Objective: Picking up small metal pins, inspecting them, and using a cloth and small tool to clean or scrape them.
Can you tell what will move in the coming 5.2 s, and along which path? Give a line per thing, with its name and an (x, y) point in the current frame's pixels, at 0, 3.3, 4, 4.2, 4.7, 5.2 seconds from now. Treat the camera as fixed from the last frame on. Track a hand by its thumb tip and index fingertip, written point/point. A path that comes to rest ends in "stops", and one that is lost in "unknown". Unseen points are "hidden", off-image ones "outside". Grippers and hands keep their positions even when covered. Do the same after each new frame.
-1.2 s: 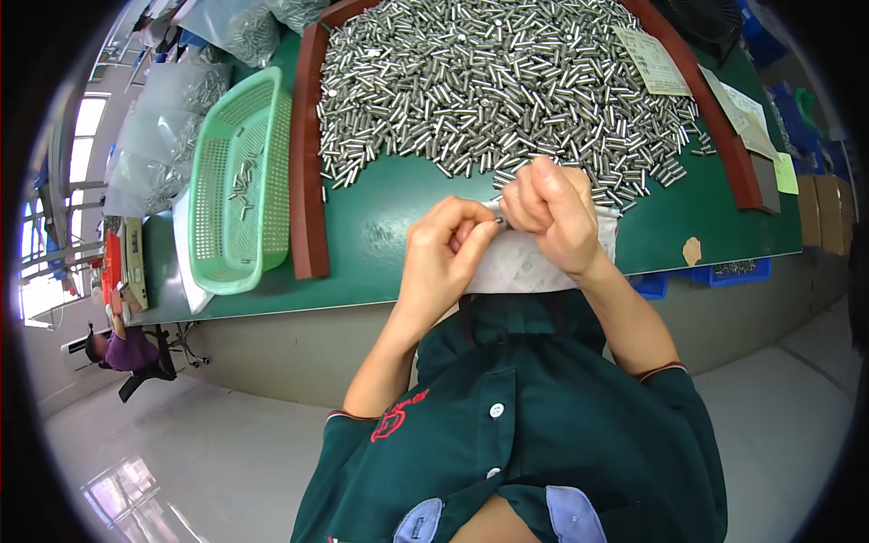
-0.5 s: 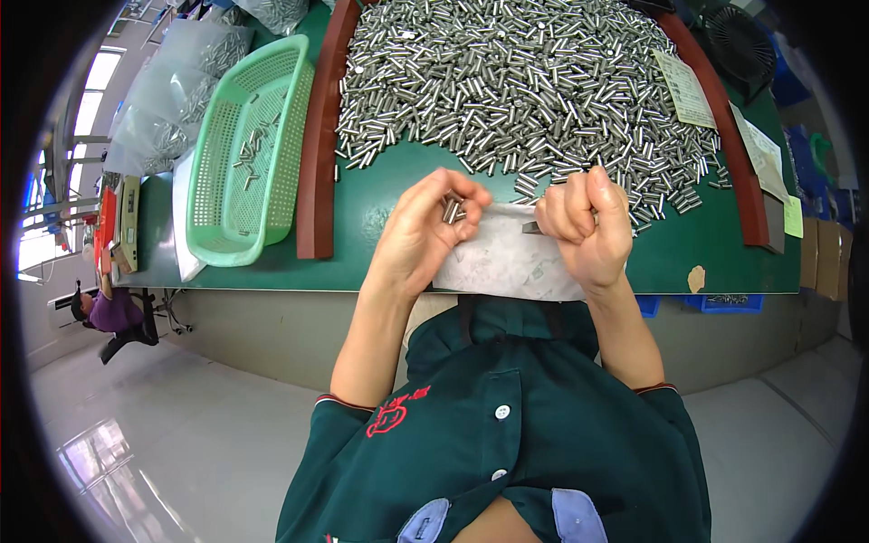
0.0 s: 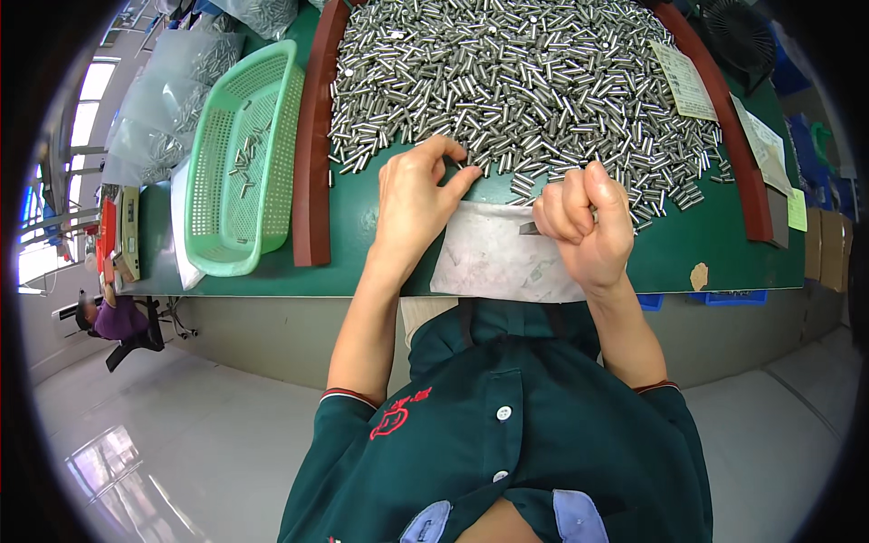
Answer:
small metal scraping tool: hidden hidden (559, 223) (556, 229) (549, 231) (540, 233)
small steel pin: hidden (427, 159) (502, 235) (505, 234) stops
left hand: (466, 174)/(452, 165) (414, 154)/(428, 155) (501, 244)/(496, 233) (499, 239)/(497, 233) (499, 239)/(494, 233) (498, 243)/(493, 240)

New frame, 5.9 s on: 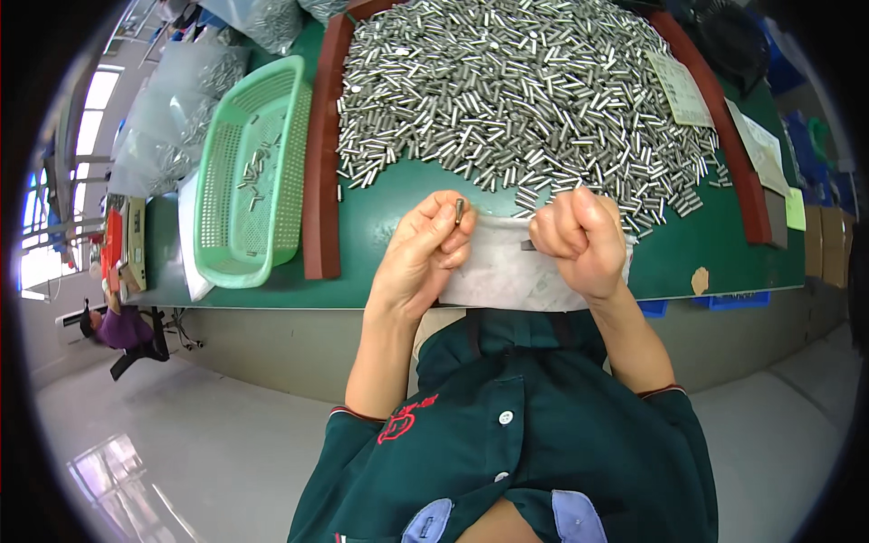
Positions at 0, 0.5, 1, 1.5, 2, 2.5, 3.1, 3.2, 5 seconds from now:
small steel pin: hidden hidden hidden (489, 218) (513, 247) (513, 247) (515, 249) (514, 248) hidden
left hand: (446, 208)/(460, 205) (443, 168)/(436, 169) (449, 169)/(441, 166) (475, 230)/(470, 224) (500, 255)/(498, 251) (499, 255)/(496, 249) (502, 255)/(499, 252) (502, 255)/(498, 252) (467, 182)/(454, 175)
right hand: (575, 192)/(582, 246) (581, 183)/(589, 240) (581, 175)/(587, 235) (581, 173)/(585, 232) (598, 173)/(596, 238) unknown

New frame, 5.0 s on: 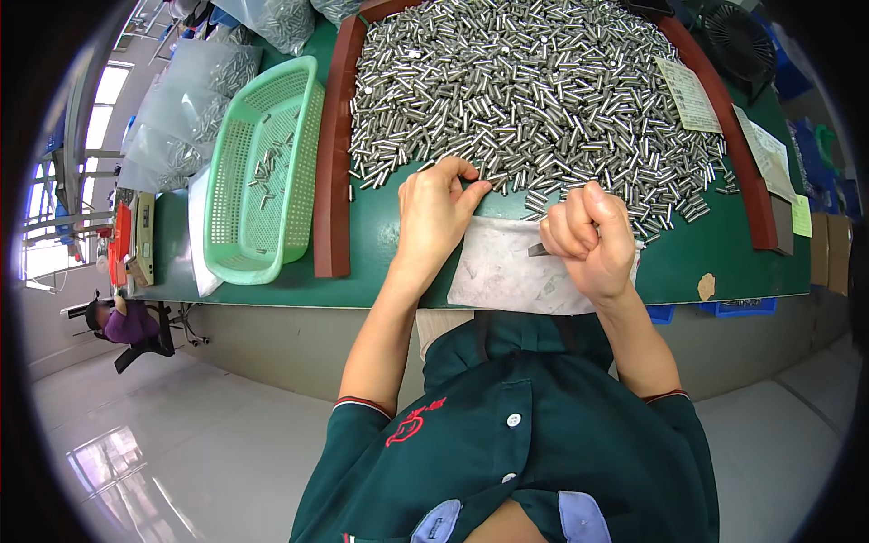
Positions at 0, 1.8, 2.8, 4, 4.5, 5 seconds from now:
left hand: (479, 187)/(465, 180) (429, 152)/(447, 145) (477, 195)/(483, 182) (459, 164)/(475, 157) (462, 169)/(480, 163) (466, 170)/(485, 164)

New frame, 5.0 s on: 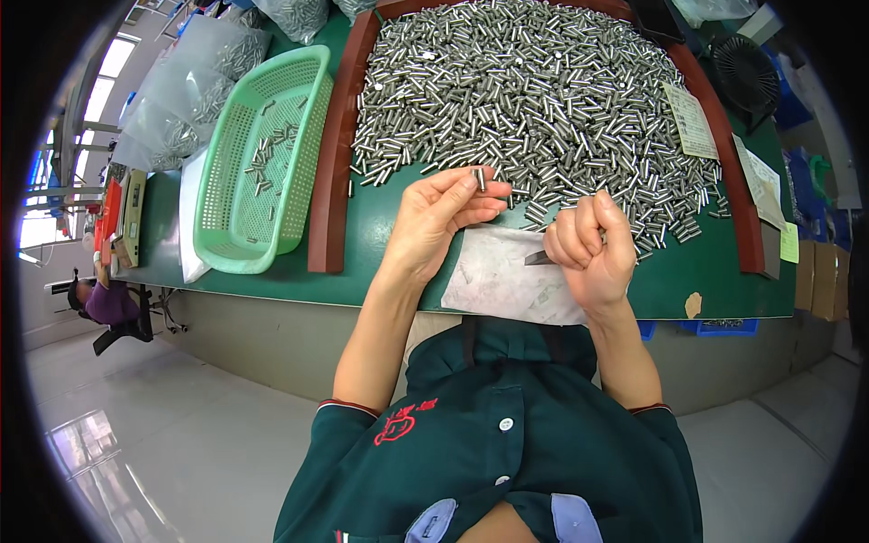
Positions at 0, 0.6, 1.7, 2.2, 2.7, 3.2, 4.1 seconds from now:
small metal scraping tool: hidden (581, 226) hidden hidden outside (654, 276) (636, 281)
small steel pin: (481, 179) (508, 189) hidden hidden hidden hidden hidden
small steel pin: hidden (500, 188) (484, 151) (475, 155) (460, 156) hidden hidden
left hand: (470, 175)/(488, 171) (500, 201)/(512, 184) (475, 157)/(494, 146) (466, 162)/(484, 150) (459, 158)/(482, 157) (457, 159)/(478, 173) (492, 202)/(482, 197)

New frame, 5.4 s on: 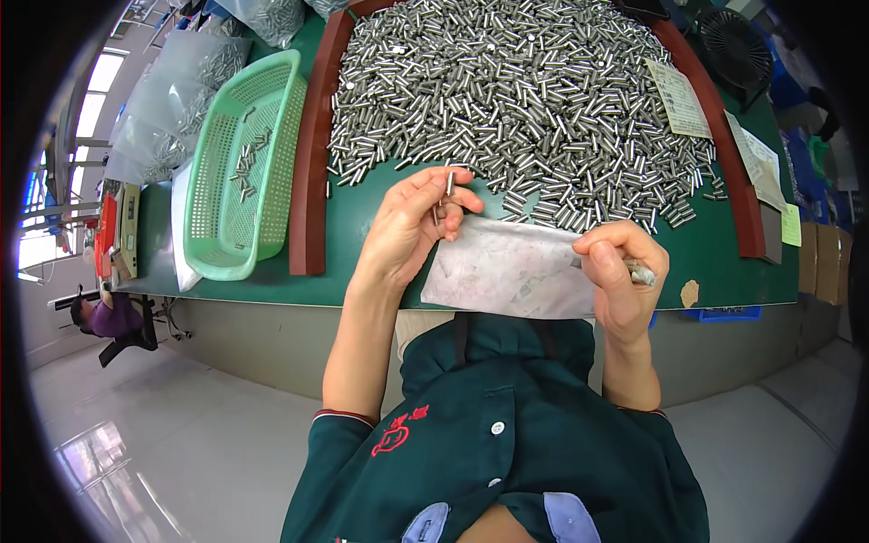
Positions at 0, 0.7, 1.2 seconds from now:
few steel pins: (445, 193) (472, 185) (463, 180)
left hand: (440, 175)/(465, 178) (488, 193)/(476, 190) (463, 184)/(466, 182)

